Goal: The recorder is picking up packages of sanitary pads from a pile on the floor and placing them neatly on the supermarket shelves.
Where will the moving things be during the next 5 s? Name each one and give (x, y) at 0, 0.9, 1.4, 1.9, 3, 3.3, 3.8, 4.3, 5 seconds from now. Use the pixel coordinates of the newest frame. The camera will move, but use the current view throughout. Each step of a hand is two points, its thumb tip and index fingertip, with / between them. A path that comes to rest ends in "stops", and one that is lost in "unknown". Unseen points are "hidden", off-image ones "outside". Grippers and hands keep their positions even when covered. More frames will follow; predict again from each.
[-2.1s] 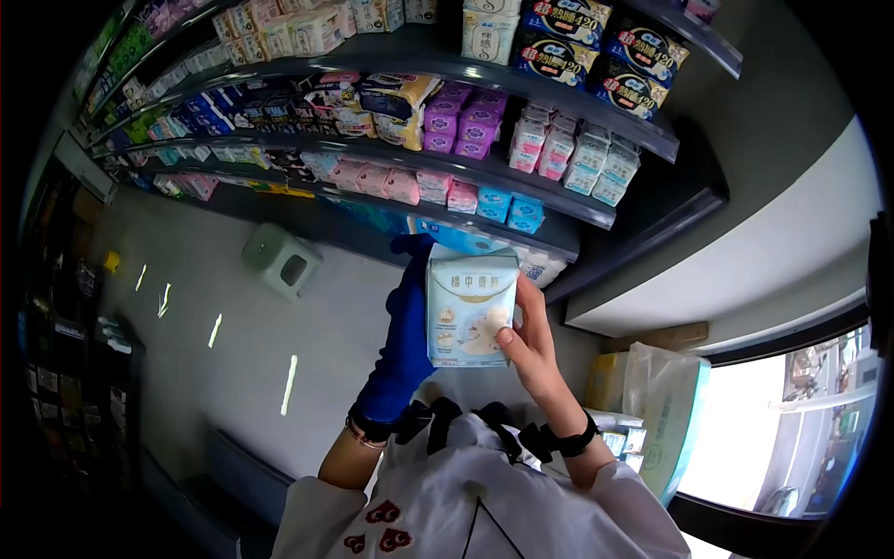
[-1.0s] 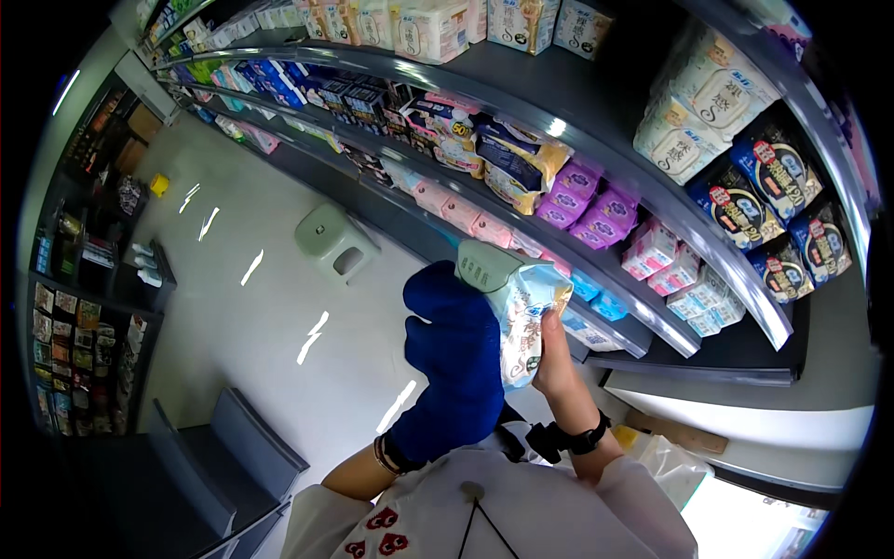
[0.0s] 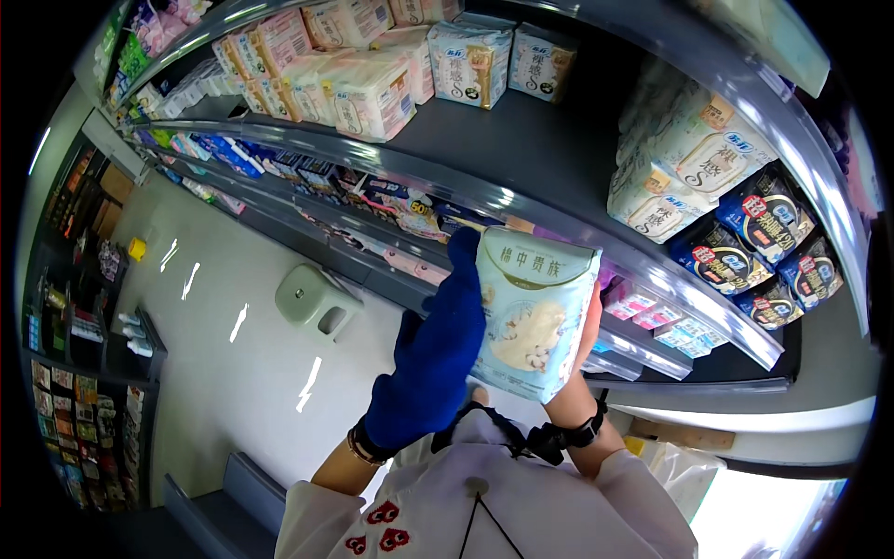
blue cleaning cloth: (433, 349) (342, 302) (335, 285) (291, 284) (266, 273) (315, 307) (409, 384) (583, 511) (660, 528)
light blue sanitary pad pack: (534, 314) (406, 259) (447, 232) (366, 243) (536, 76) (531, 83) stops
left hand: (476, 331)/(470, 271) (395, 287)/(370, 212) (349, 240)/(379, 219) (337, 280)/(356, 242) (297, 266)/(296, 245) (347, 314)/(349, 282) (437, 398)/(441, 389) (577, 539)/(597, 514) (655, 545)/(668, 530)
right hand: (597, 281)/(535, 249) (409, 259)/(468, 212) (478, 281)/(504, 240) (367, 307)/(429, 197) (548, 80)/(574, 83) (574, 107)/(629, 106) (576, 493)/(555, 499) outside outside

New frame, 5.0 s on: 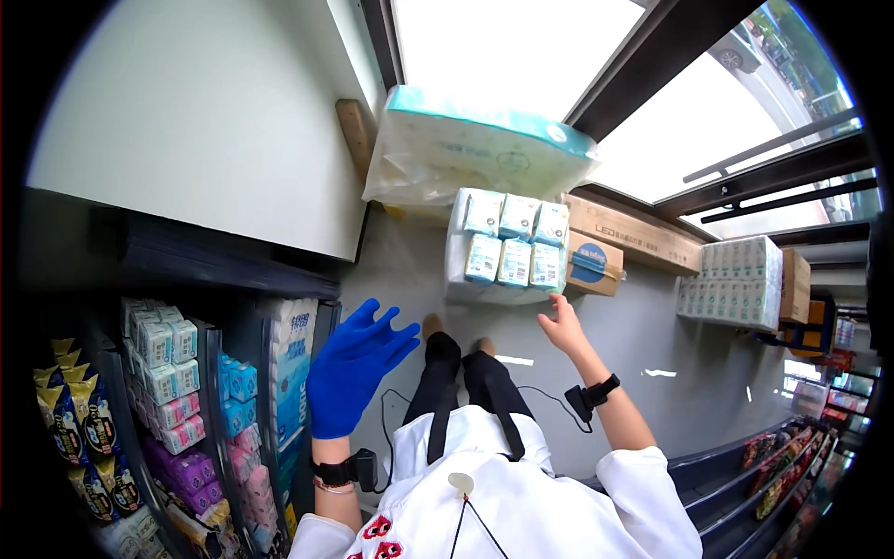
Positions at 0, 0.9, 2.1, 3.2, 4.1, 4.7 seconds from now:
blue cleaning cloth: (353, 366) (443, 328) (433, 516) outside outside outside
light blue sanitary pad pack: (546, 266) (546, 277) (444, 475) outside outside outside
left hand: (395, 347)/(378, 315) (440, 316)/(432, 295) (456, 466)/(370, 492) outside outside outside
right hand: (538, 313)/(548, 294) (542, 281)/(568, 276) (454, 481)/(395, 440) outside outside outside

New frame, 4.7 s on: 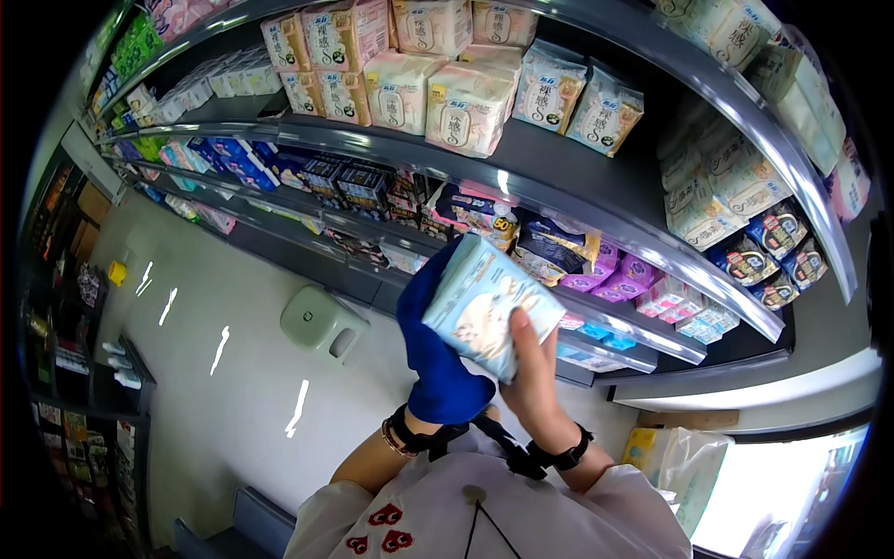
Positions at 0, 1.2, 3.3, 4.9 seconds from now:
blue cleaning cloth: (436, 356) (379, 297) (338, 298) (647, 470)
light blue sanitary pad pack: (493, 307) (469, 308) (537, 121) (540, 112)
left hand: (462, 332)/(443, 254) (421, 270)/(451, 267) (370, 302)/(395, 267) (659, 469)/(662, 471)
right hand: (517, 312)/(526, 288) (482, 362)/(549, 254) (534, 146)/(555, 96) outside

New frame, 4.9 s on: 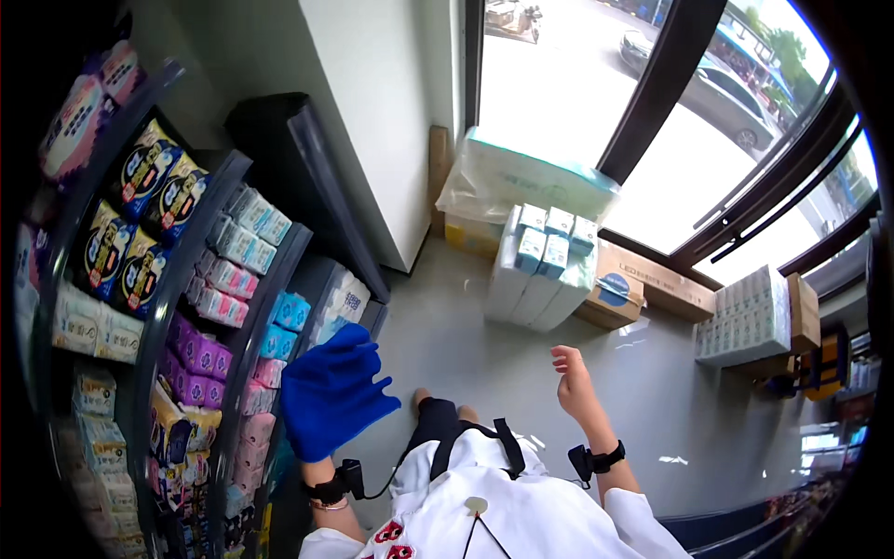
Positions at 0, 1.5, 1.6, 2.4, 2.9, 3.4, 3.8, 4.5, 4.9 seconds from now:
blue cleaning cloth: (335, 391) (496, 256) (496, 256) (505, 352) (404, 512) (364, 541) (278, 538) (210, 529) (211, 541)
light blue sanitary pad pack: (584, 233) (587, 218) (587, 218) (480, 226) (379, 525) (290, 541) (217, 522) (163, 517) (177, 533)
left hand: (340, 372)/(354, 355) (454, 248)/(461, 242) (455, 248)/(461, 242) (457, 321)/(454, 299) (384, 516)/(362, 482) (339, 516)/(319, 516) (280, 524)/(263, 497) (190, 512)/(185, 493) (194, 524)/(193, 511)
right hand: (568, 374)/(554, 348) (584, 264)/(585, 228) (586, 263)/(586, 227) (497, 315)/(457, 243) (427, 471)/(375, 449) (342, 497)/(300, 468) (267, 489)/(257, 469) (206, 477)/(222, 475) (187, 466)/(213, 499)

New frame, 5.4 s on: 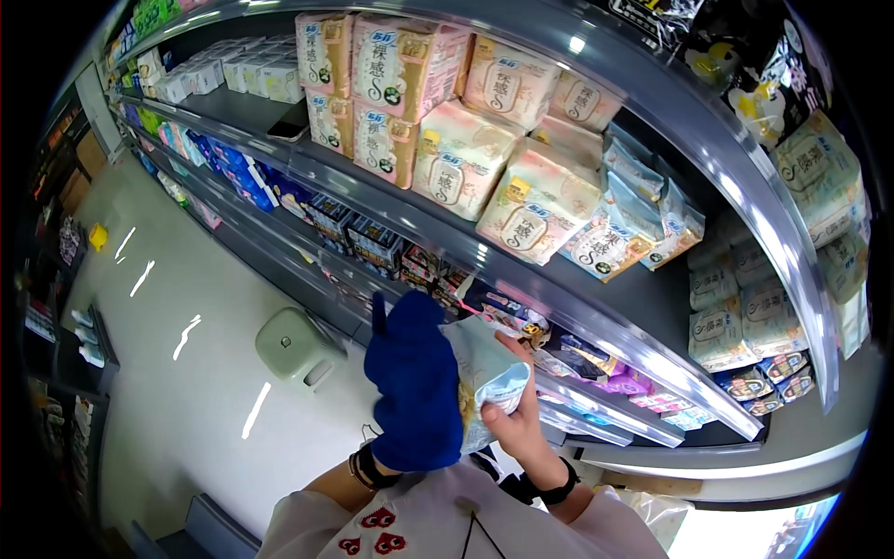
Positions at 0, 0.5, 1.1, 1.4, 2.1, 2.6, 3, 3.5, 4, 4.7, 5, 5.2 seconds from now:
blue cleaning cloth: (413, 380) (390, 393) (432, 385) (425, 379) (415, 398) (409, 383) (349, 372) (354, 374) (358, 374) (348, 379) (353, 379) (361, 385)
light blue sanitary pad pack: (485, 380) (462, 416) (488, 378) (477, 373) (492, 388) (532, 383) (666, 283) (658, 265) stops
left hand: (439, 362)/(428, 325) (450, 406)/(430, 359) (478, 425)/(481, 369) (475, 392)/(464, 345) (453, 375)/(461, 328) (443, 367)/(438, 340) (381, 368)/(379, 359) (384, 376)/(382, 366) (394, 393)/(385, 370) (403, 389)/(376, 377) (403, 387)/(379, 381) (402, 392)/(388, 388)
right hand: (480, 404)/(506, 331) (450, 440)/(449, 370) (449, 421)/(475, 339) (438, 408)/(475, 335) (563, 346)/(547, 336) (563, 418)/(594, 339) (688, 302)/(697, 273) (666, 283)/(689, 264) (648, 247)/(691, 203) (621, 243)/(651, 202) (627, 245)/(669, 202) (657, 318)/(677, 302)

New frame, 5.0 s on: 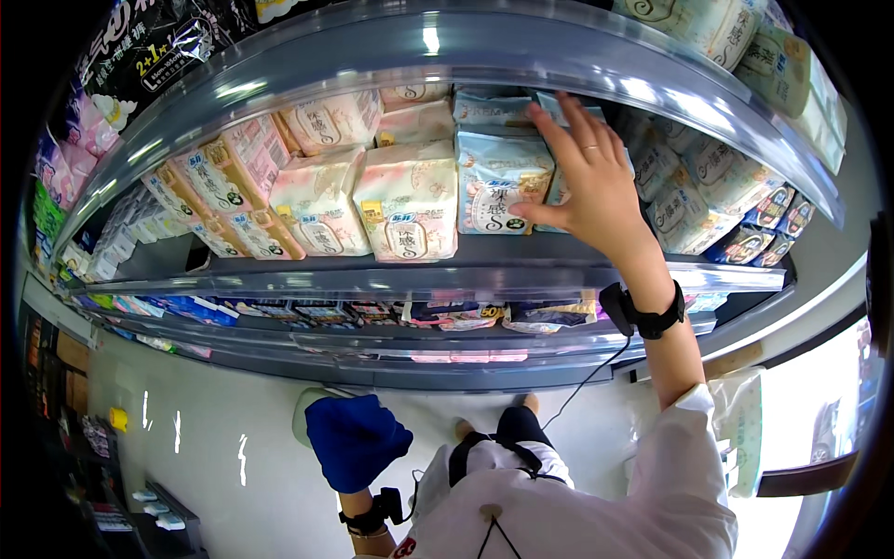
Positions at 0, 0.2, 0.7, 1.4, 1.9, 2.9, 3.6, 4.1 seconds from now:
blue cleaning cloth: (355, 439) (370, 438) (493, 443) (752, 471) (731, 428) (734, 468) (754, 485) (681, 529)
light blue sanitary pad pack: hidden hidden hidden (718, 491) (718, 491) (710, 505) (758, 493) (714, 522)
left hand: (402, 424)/(377, 430) (410, 426)/(394, 429) (509, 437)/(527, 411) (756, 466)/(756, 472) (735, 432)/(733, 430) (738, 456)/(735, 458) (762, 475)/(758, 470) (684, 515)/(689, 505)
right hand: (523, 189)/(541, 121) (586, 251)/(602, 220) (648, 434)/(648, 441) (696, 545)/(703, 535) (719, 506)/(729, 500) (715, 504)/(709, 510) (756, 506)/(752, 476) (728, 509)/(706, 492)

